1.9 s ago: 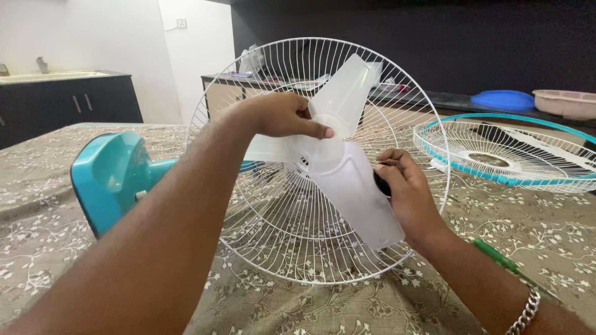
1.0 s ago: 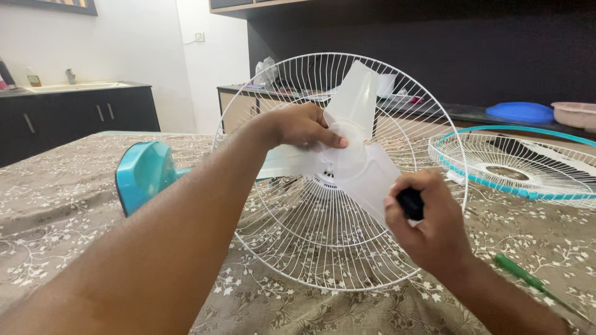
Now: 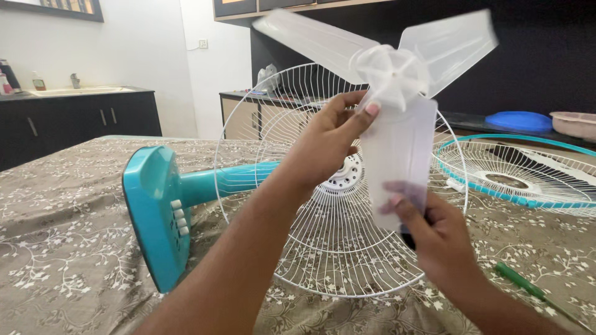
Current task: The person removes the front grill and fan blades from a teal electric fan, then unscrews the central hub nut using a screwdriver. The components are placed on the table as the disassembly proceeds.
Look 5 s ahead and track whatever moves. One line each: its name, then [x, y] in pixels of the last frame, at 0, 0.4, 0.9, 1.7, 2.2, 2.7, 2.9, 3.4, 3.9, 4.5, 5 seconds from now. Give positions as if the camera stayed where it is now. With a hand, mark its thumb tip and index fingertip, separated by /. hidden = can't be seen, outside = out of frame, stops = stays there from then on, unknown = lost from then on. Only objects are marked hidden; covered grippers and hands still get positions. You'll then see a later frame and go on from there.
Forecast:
translucent three-blade fan propeller: [393, 79] hidden [532, 165] [518, 181] stops
black blade cap: [409, 237] [566, 169] [563, 194] [566, 215] [546, 187] [507, 228] [506, 225] [508, 221] [512, 215] stops
white wire rear fan grill: [341, 179] [341, 179] [341, 179] [336, 181] [337, 183] [337, 180] [336, 182] [338, 178] [338, 178] [351, 175] [357, 182]
teal fan body with motor: [197, 188] [197, 188] [197, 188] [197, 188] [197, 188] [197, 188] [197, 188] [197, 188] [197, 188] [199, 175] [194, 177]
left hand: [370, 109]/[365, 104] [264, 168]/[247, 156] [244, 178]/[224, 165] [220, 191]/[203, 182] [220, 190]/[204, 183] [219, 188]/[202, 183] [218, 188]/[201, 184] [311, 180]/[302, 151] [318, 176]/[315, 136] [234, 162]/[226, 138] [246, 159]/[223, 135]
right hand: [400, 204]/[386, 193] [569, 132]/[546, 148] [551, 164]/[533, 181] [525, 206]/[541, 202] [523, 177]/[526, 180] [514, 238]/[498, 228] [518, 241]/[504, 232] [481, 187]/[480, 189] [348, 164]/[349, 140] [344, 151]/[339, 147] [349, 155]/[342, 152]

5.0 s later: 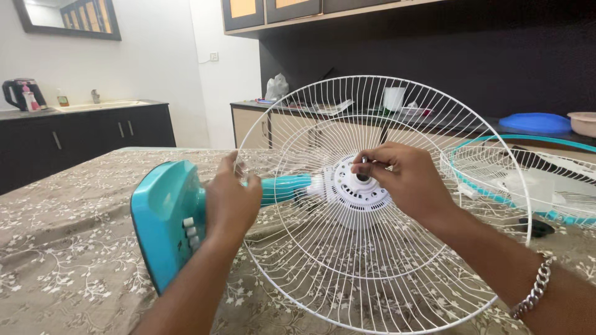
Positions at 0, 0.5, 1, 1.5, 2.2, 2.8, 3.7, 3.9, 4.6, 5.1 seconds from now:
white plastic ring nut: [361, 178] [364, 182] [363, 183] [365, 185] [364, 186] [363, 186] [363, 185] [364, 185] [362, 191] [364, 190]
teal fan body with motor: [200, 202] [216, 209] [218, 212] [224, 209] [221, 212] [222, 199] [219, 204] [219, 203] [216, 214] [215, 212]
left hand: [256, 173]/[233, 149] [359, 205]/[365, 169] [359, 206]/[360, 174] [361, 205]/[358, 174] [372, 207]/[350, 185] [365, 209]/[346, 177] [379, 203]/[334, 202] [378, 208]/[341, 194] [367, 207]/[354, 172] [372, 193]/[349, 173]
right hand: [361, 168]/[354, 165] [366, 171]/[355, 166] [364, 171]/[359, 160] [364, 173]/[358, 165] [362, 171]/[357, 165] [363, 178]/[356, 171] [359, 178]/[354, 170] stops

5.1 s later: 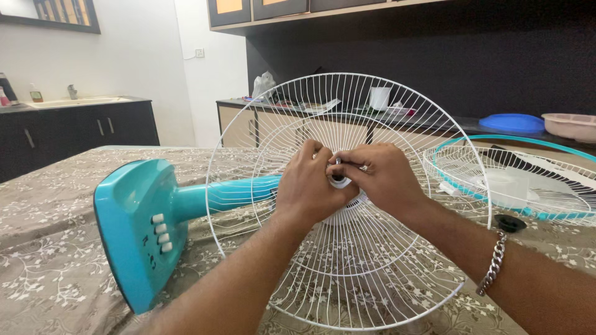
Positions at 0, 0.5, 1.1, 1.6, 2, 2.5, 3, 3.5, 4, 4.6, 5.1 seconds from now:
left hand: [351, 185]/[330, 167] [353, 184]/[331, 160] [344, 196]/[343, 153] [346, 182]/[329, 145] [356, 181]/[346, 147] [348, 186]/[340, 136] [345, 199]/[347, 138] [349, 176]/[329, 140] [343, 191]/[333, 147] [352, 192]/[342, 138] [343, 202]/[341, 139]

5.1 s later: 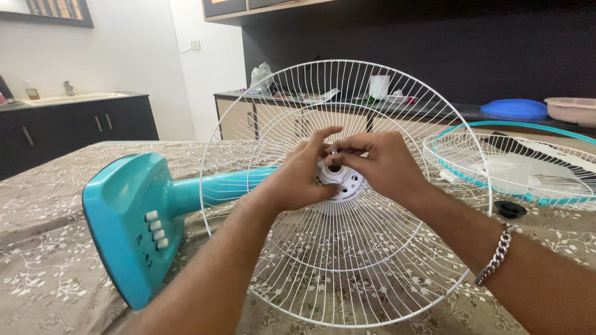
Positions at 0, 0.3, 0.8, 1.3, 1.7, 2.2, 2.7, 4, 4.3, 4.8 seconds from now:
left hand: [340, 192]/[338, 128] [344, 182]/[333, 127] [342, 190]/[339, 137] [356, 183]/[333, 133] [349, 180]/[320, 130] [345, 184]/[338, 137] [355, 182]/[337, 131] [356, 170]/[329, 151] [353, 186]/[317, 168] [344, 185]/[314, 131]

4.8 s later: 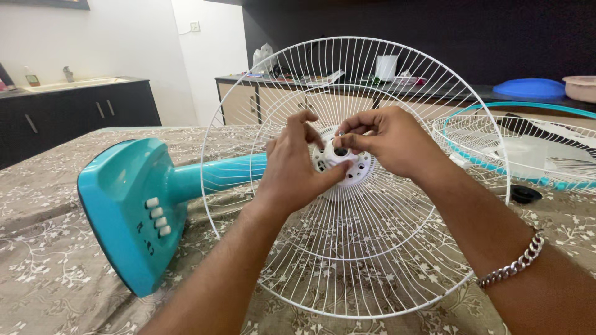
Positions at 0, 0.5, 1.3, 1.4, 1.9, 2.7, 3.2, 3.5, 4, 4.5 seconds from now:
left hand: [349, 171]/[317, 114] [363, 181]/[321, 117] [349, 177]/[310, 124] [351, 181]/[317, 113] [349, 184]/[319, 107] [353, 182]/[330, 101] [346, 166]/[313, 108] [356, 183]/[325, 97] [347, 172]/[325, 95] [353, 162]/[327, 102]
right hand: [344, 141]/[340, 138] [342, 141]/[338, 138] [343, 143]/[341, 141] [340, 143]/[338, 141] [339, 144]/[340, 139] [342, 144]/[344, 138] [346, 144]/[341, 140] [343, 146]/[342, 140] [338, 141]/[339, 133] [332, 133]/[341, 126]

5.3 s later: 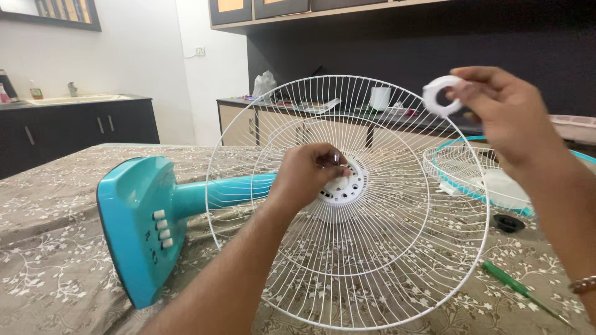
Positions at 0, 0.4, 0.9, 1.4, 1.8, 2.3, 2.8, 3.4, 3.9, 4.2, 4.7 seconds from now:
white plastic ring nut: [444, 96] [497, 197] [498, 235] stops
white wire rear fan grill: [342, 193] [342, 194] [342, 196] [341, 194] [348, 198] [353, 201] [354, 187] [484, 119] [510, 171] stops
left hand: [345, 171]/[342, 163] [345, 171]/[345, 165] [341, 172]/[340, 161] [346, 175]/[337, 152] [352, 193]/[337, 152] [346, 208]/[345, 170] [323, 123]/[315, 118] [267, 134]/[269, 150] [315, 210]/[308, 191] [319, 263]/[338, 204] [307, 255]/[337, 202]
right hand: [461, 90]/[454, 83] [495, 205]/[501, 196] [506, 251]/[508, 244] [474, 190]/[450, 195] [494, 197]/[465, 194] [516, 213]/[490, 207] [522, 186]/[497, 192] [561, 151]/[537, 167] [563, 175]/[543, 197] [565, 170]/[551, 195] [488, 269]/[496, 264]

